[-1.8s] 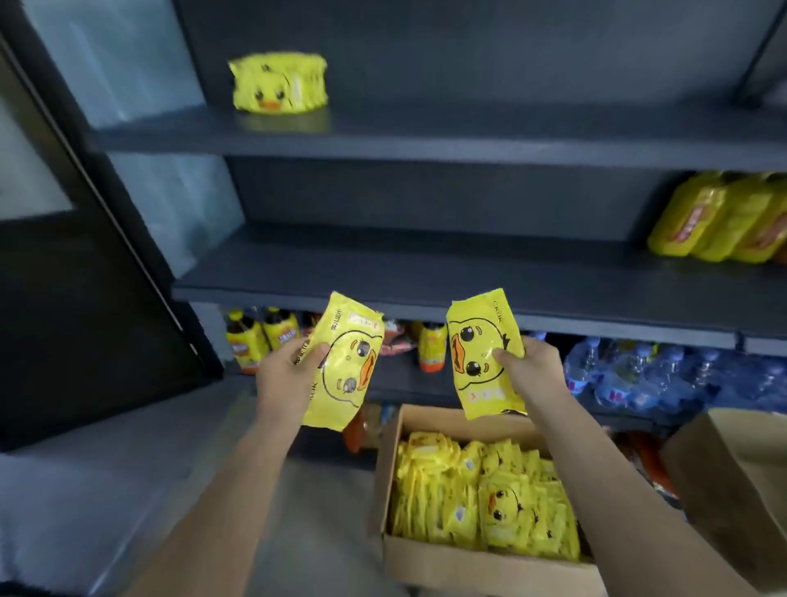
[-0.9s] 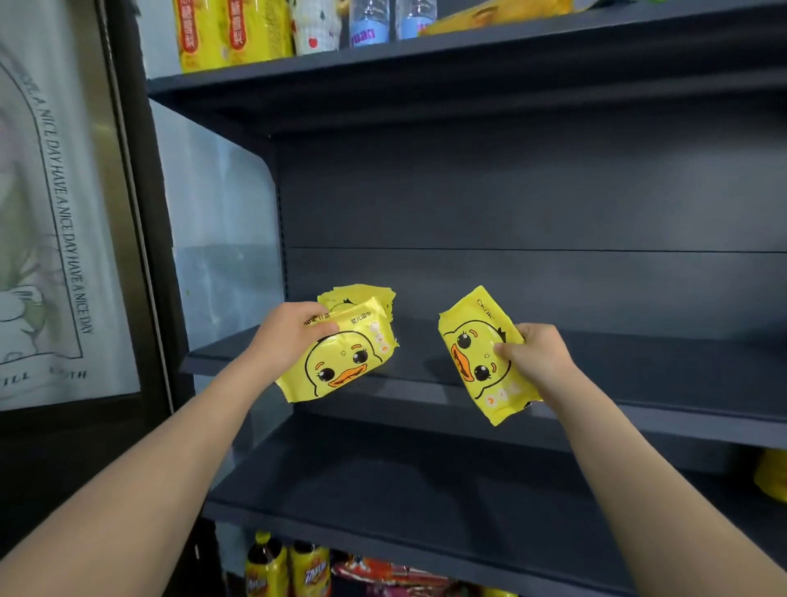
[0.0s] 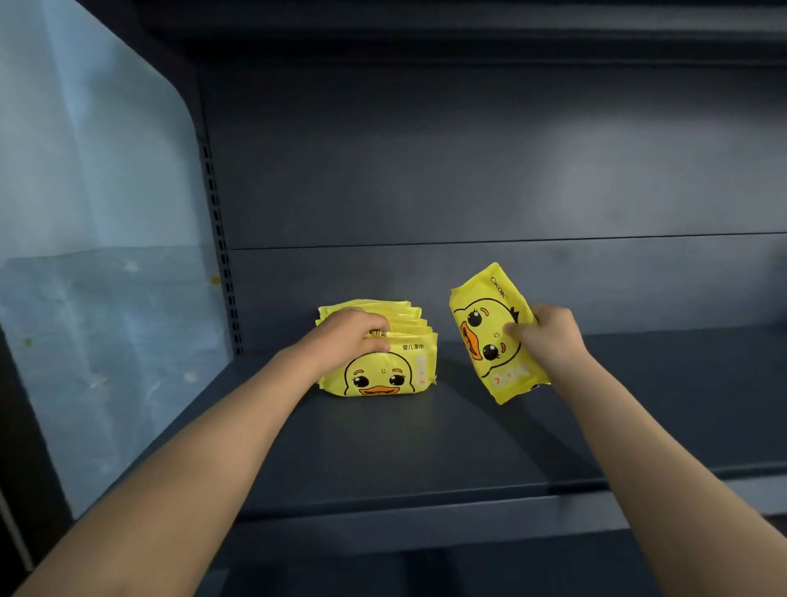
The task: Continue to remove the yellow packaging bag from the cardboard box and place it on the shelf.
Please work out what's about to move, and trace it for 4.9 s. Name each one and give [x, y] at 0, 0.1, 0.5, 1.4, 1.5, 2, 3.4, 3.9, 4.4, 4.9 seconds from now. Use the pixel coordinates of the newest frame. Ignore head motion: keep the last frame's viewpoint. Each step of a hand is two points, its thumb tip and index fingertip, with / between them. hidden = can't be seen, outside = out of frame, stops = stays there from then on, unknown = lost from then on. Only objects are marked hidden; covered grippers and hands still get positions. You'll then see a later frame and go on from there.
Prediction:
yellow duck-print bag: [380, 366] [377, 367] [372, 366] [349, 332] [349, 332] hidden hidden hidden hidden hidden
yellow duck-print bag: [497, 332] [499, 335] [479, 318] [374, 377] stops
left hand: [390, 341]/[390, 330] [389, 341]/[389, 330] [375, 331]/[373, 318] [298, 329]/[307, 323] [308, 323]/[317, 317] [408, 298]/[408, 289] outside outside outside outside
right hand: [509, 323]/[507, 323] [509, 325]/[507, 324] [487, 312]/[483, 299] [380, 347]/[382, 323] [386, 342]/[392, 317] [528, 312]/[525, 283] outside outside outside outside

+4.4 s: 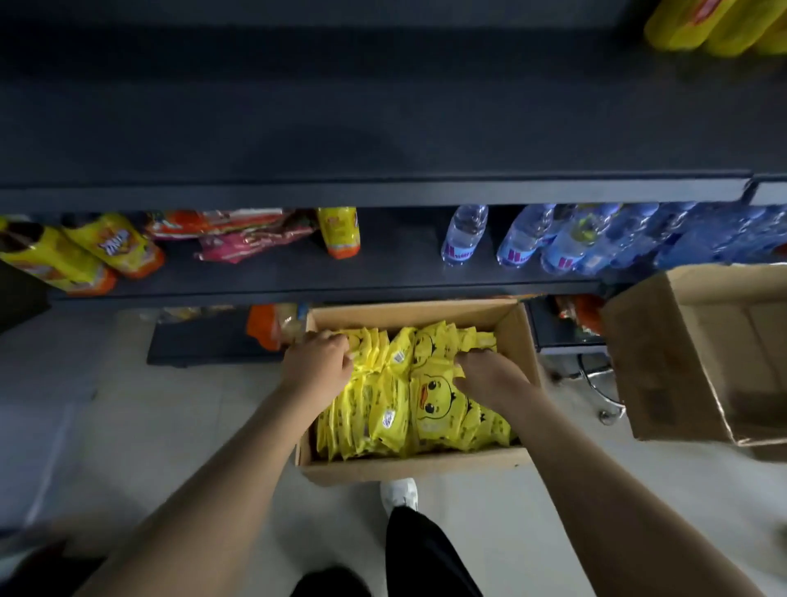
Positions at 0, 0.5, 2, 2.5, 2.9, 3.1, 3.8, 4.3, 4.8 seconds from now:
yellow duck-print bag: [437, 400] [437, 400] [532, 398] [523, 399] [512, 388] [501, 380] [427, 375] hidden hidden
yellow duck-print bag: hidden hidden [457, 397] [451, 408] [443, 401] [421, 392] [258, 403] hidden hidden
left hand: [348, 349]/[347, 345] [363, 398]/[363, 394] [467, 404]/[478, 415] [460, 405]/[475, 405] [428, 398]/[418, 414] [427, 396]/[413, 403] [231, 381]/[224, 390] unknown
right hand: [455, 377]/[457, 366] [441, 402]/[456, 393] [521, 391]/[543, 386] [518, 391]/[539, 385] [505, 384]/[523, 370] [494, 377]/[512, 364] [412, 369]/[435, 344] unknown

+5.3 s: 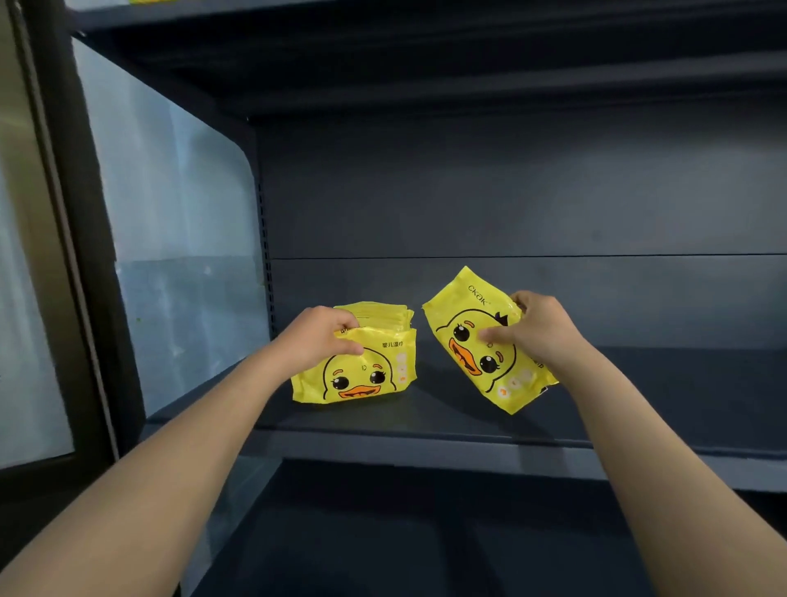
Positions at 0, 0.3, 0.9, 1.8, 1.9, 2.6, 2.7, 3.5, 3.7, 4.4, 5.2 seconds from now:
yellow duck-print bag: [487, 341] [452, 334] [431, 320] [360, 378] [358, 384] [349, 381] [350, 380] [366, 355] [364, 357] [366, 358] [355, 358]
yellow duck-print bag: [357, 368] [348, 358] [350, 365] [335, 346] [335, 346] [347, 343] [349, 342] hidden hidden hidden hidden
left hand: [364, 353]/[360, 334] [354, 345]/[354, 332] [343, 332]/[347, 320] [301, 334]/[309, 330] [302, 333]/[311, 329] [326, 402]/[336, 347] [333, 400]/[339, 340] [353, 366]/[353, 318] [350, 365]/[349, 319] [349, 356]/[343, 308] [418, 299]/[410, 294]
right hand: [475, 335]/[493, 317] [438, 328]/[457, 316] [416, 322]/[427, 305] [345, 357]/[351, 322] [344, 353]/[351, 320] [344, 401]/[364, 343] [347, 396]/[367, 335] [358, 382]/[383, 318] [350, 372]/[384, 314] [357, 350]/[382, 311] [519, 329]/[524, 301]

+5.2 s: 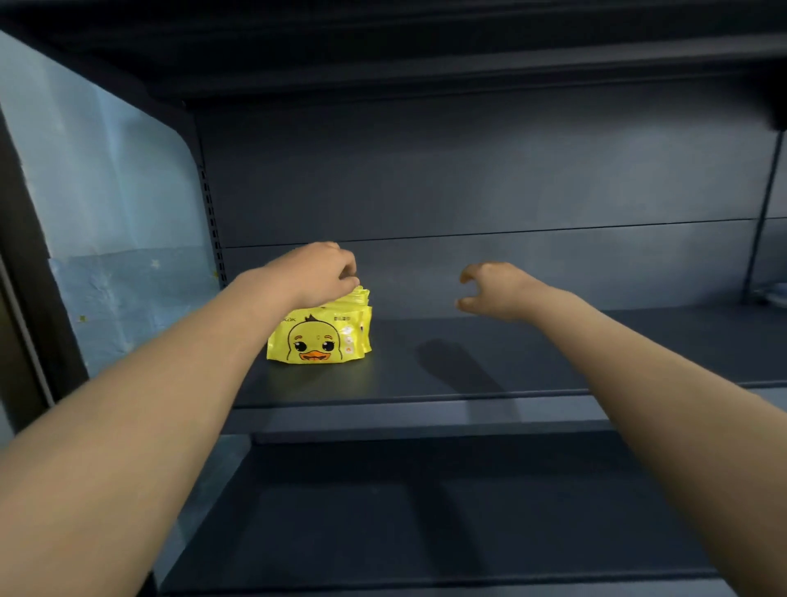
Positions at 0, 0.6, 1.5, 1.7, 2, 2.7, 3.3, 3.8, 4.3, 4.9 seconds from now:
left hand: [359, 277]/[353, 274] [537, 356]/[514, 341] outside outside outside outside outside outside outside outside
right hand: [453, 300]/[459, 274] [710, 369]/[696, 323] outside outside outside outside outside outside outside outside

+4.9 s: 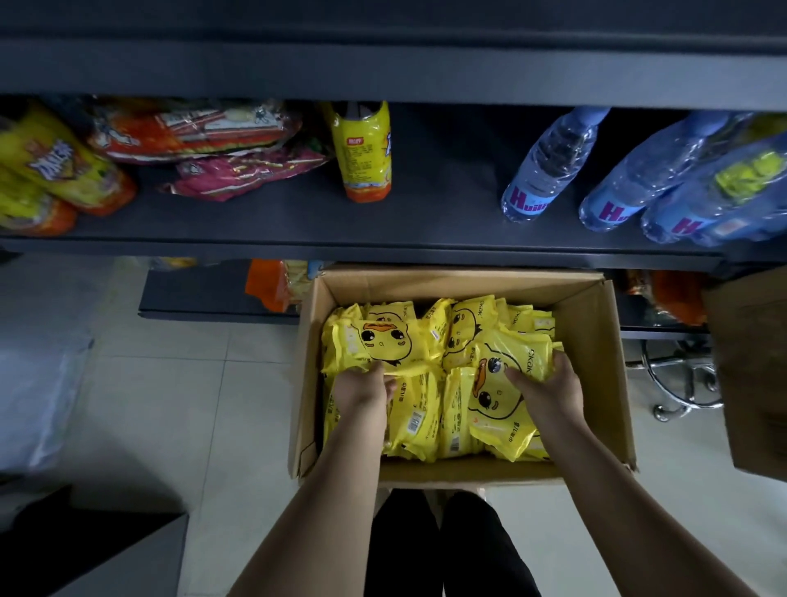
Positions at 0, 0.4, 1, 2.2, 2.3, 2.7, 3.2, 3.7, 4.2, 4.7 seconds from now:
yellow duck-print bag: [507, 389] [566, 389] hidden hidden hidden hidden hidden hidden hidden hidden
yellow duck-print bag: [379, 337] [388, 357] hidden hidden hidden hidden hidden hidden hidden hidden
left hand: [378, 363]/[383, 379] [370, 360]/[366, 358] unknown
right hand: [503, 365]/[540, 351] [575, 351]/[592, 344] unknown

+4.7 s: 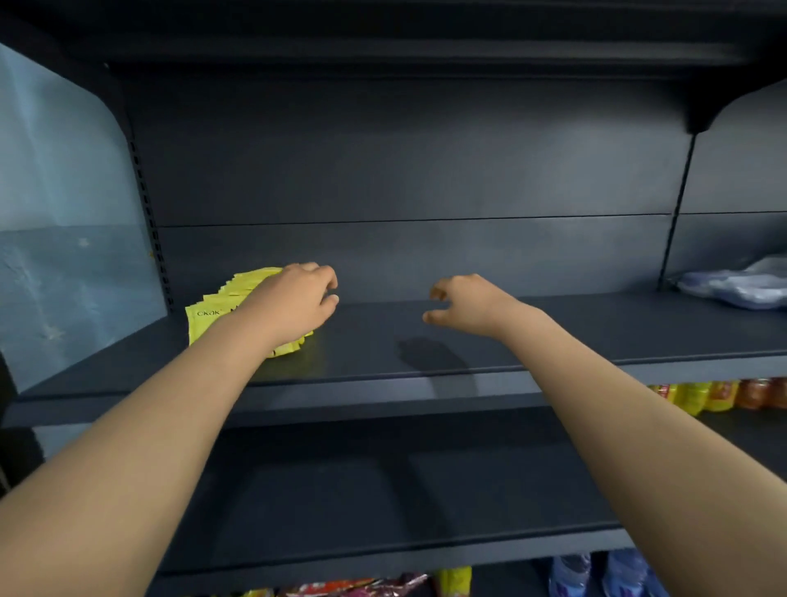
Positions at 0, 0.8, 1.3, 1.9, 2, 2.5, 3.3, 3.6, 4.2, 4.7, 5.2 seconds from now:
yellow duck-print bag: outside outside outside outside outside outside outside outside outside outside [494, 464]
yellow duck-print bag: outside outside outside outside outside outside outside outside outside outside [279, 546]
left hand: [335, 289]/[332, 282] [518, 488]/[500, 464] outside outside outside outside outside outside outside outside [270, 481]/[253, 500]
right hand: [423, 313]/[430, 292] [652, 510]/[638, 466] outside outside outside outside outside outside outside [679, 579]/outside [488, 411]/[482, 416]

